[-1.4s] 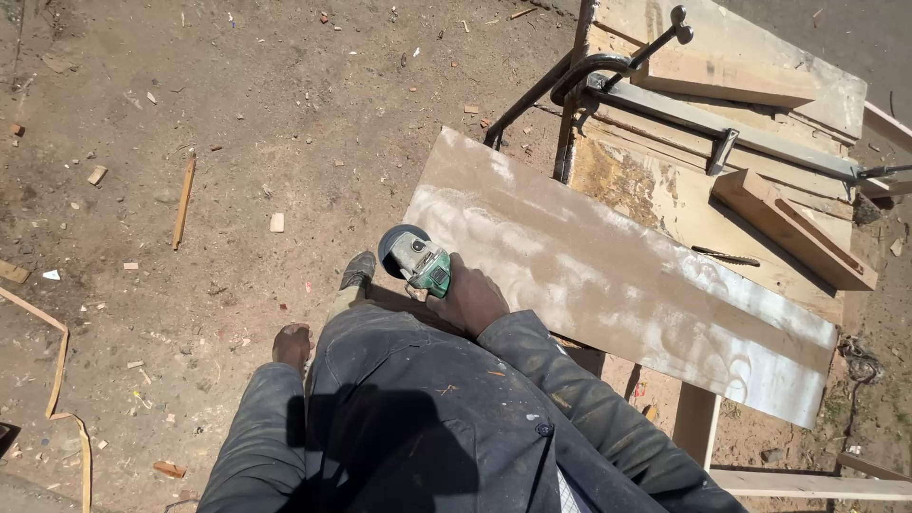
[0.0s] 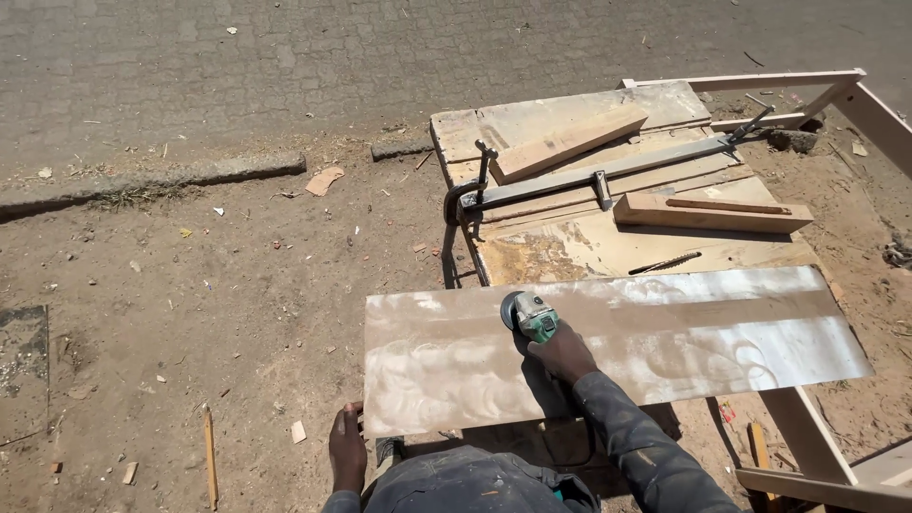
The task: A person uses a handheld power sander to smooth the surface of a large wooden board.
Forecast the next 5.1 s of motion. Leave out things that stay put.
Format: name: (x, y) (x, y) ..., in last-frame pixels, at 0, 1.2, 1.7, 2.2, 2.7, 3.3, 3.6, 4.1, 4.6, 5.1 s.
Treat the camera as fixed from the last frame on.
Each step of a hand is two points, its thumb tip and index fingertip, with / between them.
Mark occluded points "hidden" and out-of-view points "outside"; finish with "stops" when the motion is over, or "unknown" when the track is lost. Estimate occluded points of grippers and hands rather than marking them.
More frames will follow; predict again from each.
green and silver handheld power sander: (532, 318) (664, 363) (741, 371) (783, 333) (797, 331) (758, 347) (802, 339) (791, 340) (743, 328) (762, 330)
left hand: (347, 405)/(366, 406) (512, 393)/(492, 363) (528, 375)/(511, 337) (543, 360)/(509, 332) (540, 351)/(506, 330) (544, 344)/(511, 324) (549, 336)/(514, 315) stops
right hand: (536, 348)/(539, 333) (667, 394)/(673, 382) (734, 397)/(737, 395) (778, 353)/(789, 354) (794, 354)/(795, 354) (760, 371)/(767, 365) (794, 360)/(796, 361) (782, 361)/(786, 361) (741, 353)/(747, 348) (754, 350)/(766, 348)

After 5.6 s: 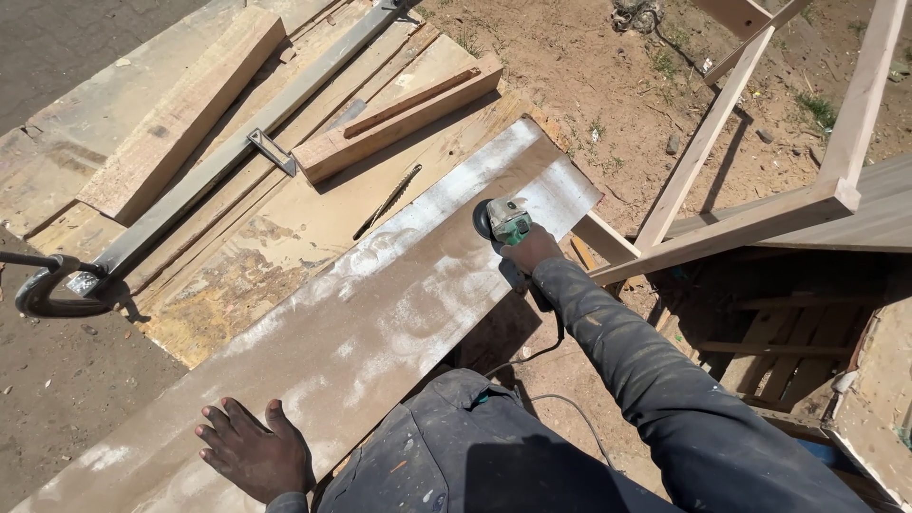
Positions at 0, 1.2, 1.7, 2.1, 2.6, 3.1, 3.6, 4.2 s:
green and silver handheld power sander: (504, 222) (519, 222) (463, 256) (452, 252) (478, 249) (416, 325) (461, 279) (505, 277)
right hand: (502, 251)/(513, 244) (513, 251)/(527, 252) (469, 288)/(480, 271) (455, 283)/(465, 266) (478, 279)/(488, 269) (424, 360)/(442, 329) (461, 309)/(481, 283) (499, 310)/(521, 286)

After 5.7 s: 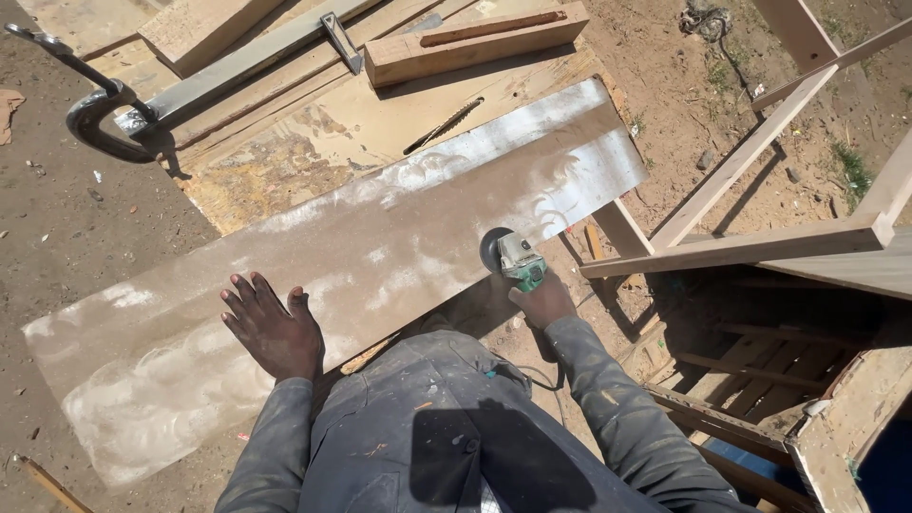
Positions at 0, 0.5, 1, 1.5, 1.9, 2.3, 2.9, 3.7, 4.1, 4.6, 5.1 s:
green and silver handheld power sander: (517, 261) (445, 289) (526, 232) (408, 293) (503, 225) (407, 264) (380, 257) (370, 247) (459, 174) (405, 177) (373, 199)
left hand: (300, 282)/(255, 274) (285, 287)/(236, 275) (61, 434)/(36, 468) (64, 430)/(103, 441) (66, 430)/(102, 441) (67, 430)/(102, 441) (71, 426)/(101, 439) (70, 427)/(105, 439) (72, 425)/(96, 439) (68, 429)/(105, 440) (70, 426)/(104, 443)
right hand: (508, 294)/(528, 280) (450, 325)/(465, 304) (521, 264)/(532, 258) (423, 326)/(433, 303) (503, 258)/(518, 251) (418, 300)/(428, 283) (391, 293)/(400, 265) (381, 283)/(394, 259) (463, 207)/(477, 201) (414, 211)/(420, 201) (382, 232)/(397, 204)

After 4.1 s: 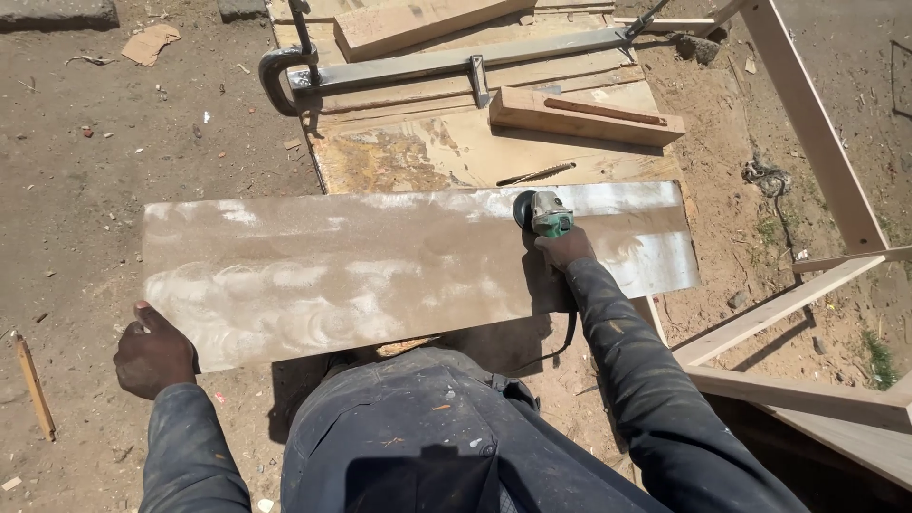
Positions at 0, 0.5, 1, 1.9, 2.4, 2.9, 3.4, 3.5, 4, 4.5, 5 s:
green and silver handheld power sander: (546, 215) (501, 200) (467, 208) (529, 208) (474, 216) (527, 217) (534, 207) (509, 203) (505, 204) (483, 202) (427, 200)
right hand: (541, 244)/(552, 244) (500, 231)/(504, 226) (467, 238)/(484, 221) (525, 236)/(529, 230) (474, 248)/(486, 238) (520, 248)/(526, 247) (528, 236)/(533, 237) (500, 231)/(514, 228) (499, 233)/(514, 228) (481, 233)/(498, 224) (428, 233)/(441, 222)

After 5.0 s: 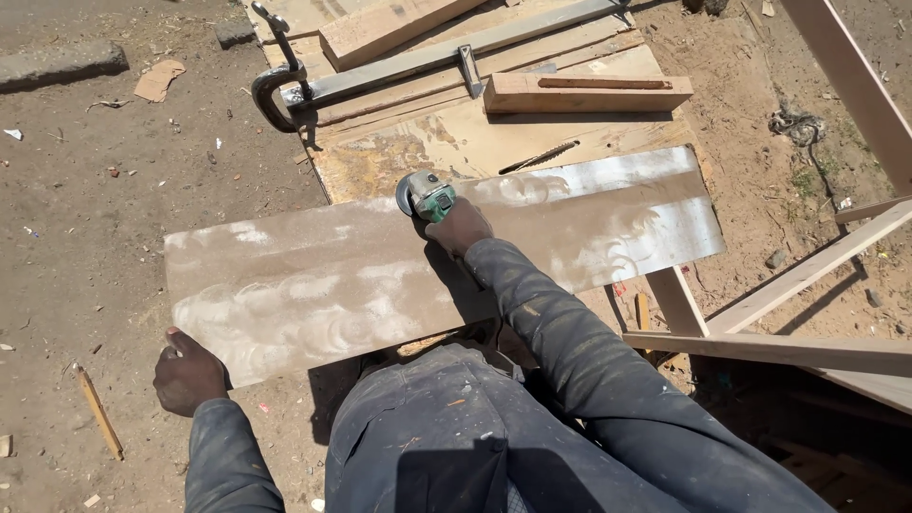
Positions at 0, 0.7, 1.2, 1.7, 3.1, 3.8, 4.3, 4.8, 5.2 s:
green and silver handheld power sander: (428, 198) (423, 199) (443, 198) (388, 208) (331, 219) (231, 234) (170, 250) (200, 248) (128, 288)
left hand: (167, 331)/(176, 350) (165, 366)/(187, 360) (175, 374)/(190, 370) (175, 378)/(191, 383) (188, 382)/(204, 378) (188, 383)/(204, 378) (182, 384)/(203, 381) (184, 397)/(202, 385) (167, 410)/(193, 397)
right hand: (432, 231)/(444, 218) (423, 232)/(441, 214) (444, 227)/(461, 214) (399, 240)/(412, 219) (325, 252)/(358, 246) (234, 271)/(264, 257) (174, 287)/(210, 265) (204, 286)/(239, 262) (134, 324)/(172, 279)

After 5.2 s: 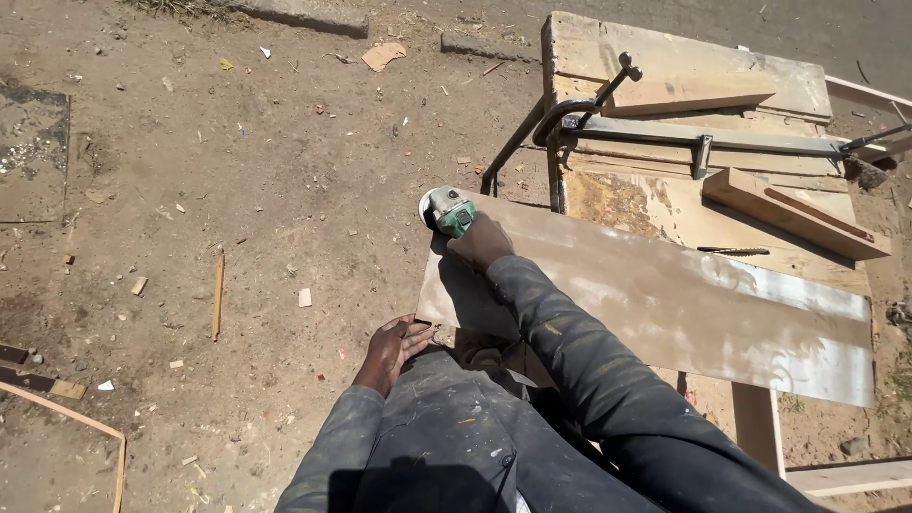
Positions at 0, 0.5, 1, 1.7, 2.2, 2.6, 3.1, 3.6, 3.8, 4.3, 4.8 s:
green and silver handheld power sander: (450, 212) (479, 256) (431, 283) (488, 264) (535, 295) (559, 298) (521, 322) (723, 373) (722, 359) (796, 355) (855, 335)
left hand: (405, 318)/(414, 316) (335, 387)/(337, 381) (352, 383)/(351, 380) (338, 413)/(337, 410) (343, 374)/(343, 369) (334, 400)/(333, 395) (348, 359)/(352, 356) (379, 291)/(382, 295) (417, 263)/(416, 269) (419, 234)/(412, 264) unknown
right hand: (450, 241)/(473, 219) (481, 287)/(503, 252) (444, 317)/(463, 272) (491, 297)/(517, 261) (535, 326)/(561, 299) (549, 327)/(571, 313) (527, 358)/(550, 330) (699, 375)/(720, 405) (702, 359)/(707, 385) (780, 355)/(781, 377) (841, 340)/(843, 361)

